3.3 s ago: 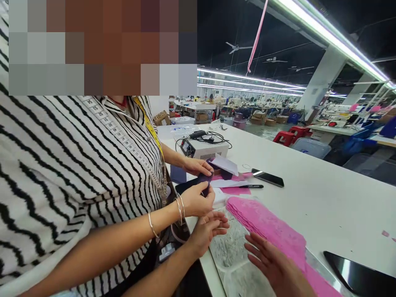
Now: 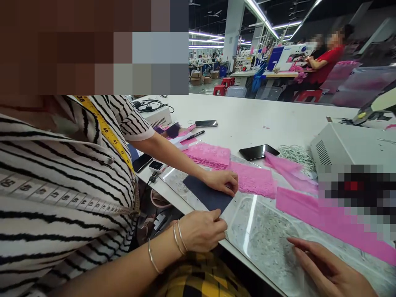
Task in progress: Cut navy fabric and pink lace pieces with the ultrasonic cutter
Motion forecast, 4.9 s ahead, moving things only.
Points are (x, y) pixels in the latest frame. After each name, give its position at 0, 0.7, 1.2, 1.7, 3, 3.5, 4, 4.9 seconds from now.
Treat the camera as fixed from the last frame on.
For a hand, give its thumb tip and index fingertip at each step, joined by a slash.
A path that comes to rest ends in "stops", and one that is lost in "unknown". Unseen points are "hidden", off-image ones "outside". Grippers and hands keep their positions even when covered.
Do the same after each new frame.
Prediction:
left hand: (218, 239)/(212, 250) (217, 242)/(210, 240) (221, 248)/(215, 244) (197, 211)/(200, 205) (161, 157)/(156, 164) (188, 192)/(188, 183) (226, 237)/(228, 227) (216, 199)/(210, 198)
right hand: (294, 253)/(288, 242) (254, 215)/(235, 204) (280, 232)/(276, 232) (247, 214)/(237, 202) unknown

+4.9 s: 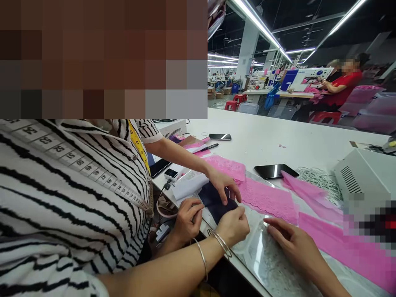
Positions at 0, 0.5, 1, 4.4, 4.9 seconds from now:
left hand: (232, 215)/(226, 214) (232, 216)/(237, 215) (237, 230)/(234, 226) (199, 182)/(198, 172) (201, 188)/(201, 177)
right hand: (269, 226)/(263, 222) (280, 261)/(275, 254) (292, 273)/(284, 261) unknown

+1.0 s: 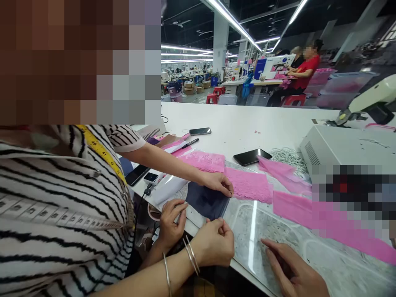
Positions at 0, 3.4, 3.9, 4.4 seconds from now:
left hand: (219, 223)/(216, 219) (170, 184)/(165, 175) (174, 190)/(171, 179) (172, 190)/(173, 189)

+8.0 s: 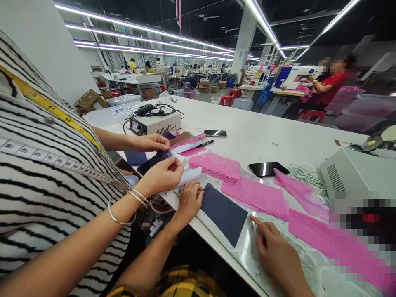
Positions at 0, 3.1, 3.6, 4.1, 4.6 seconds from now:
white paper pattern piece: (190, 176) (176, 229) (197, 233) (192, 180) (200, 173)
left hand: (172, 162)/(174, 162) (206, 159)/(194, 160) (227, 190)/(227, 179) (339, 246)/(349, 263) (357, 266)/(358, 257)
right hand: (262, 233)/(251, 216) (171, 212)/(168, 210) (216, 230)/(206, 232) outside unknown

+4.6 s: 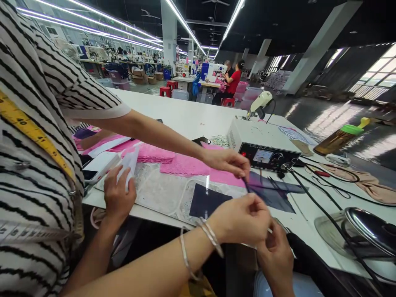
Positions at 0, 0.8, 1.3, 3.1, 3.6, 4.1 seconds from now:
navy fabric panel: (26, 173) (26, 173) (26, 173) (26, 173) (63, 192) (175, 199)
white paper pattern piece: (128, 165) (125, 172) stops
left hand: (229, 182)/(231, 178) (177, 206)/(183, 201) (46, 145)/(65, 138) (9, 166)/(9, 156) outside/(18, 168) (6, 156)/(27, 143)

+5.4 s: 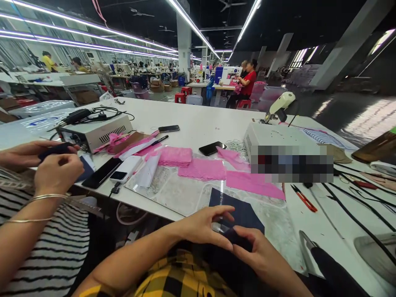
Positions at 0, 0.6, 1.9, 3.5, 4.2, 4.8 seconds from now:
navy fabric panel: (230, 252) (229, 240) (222, 219) (219, 221) (219, 219) (213, 214)
left hand: (231, 247)/(234, 213) (230, 219)/(226, 220) (217, 206)/(215, 208) (220, 197)/(213, 200) (219, 203)/(209, 202) (216, 199)/(213, 200)
right hand: (228, 242)/(226, 245) (233, 219)/(233, 226) (231, 207)/(233, 216) (226, 196)/(231, 206) (224, 198)/(223, 201) (221, 192)/(221, 196)

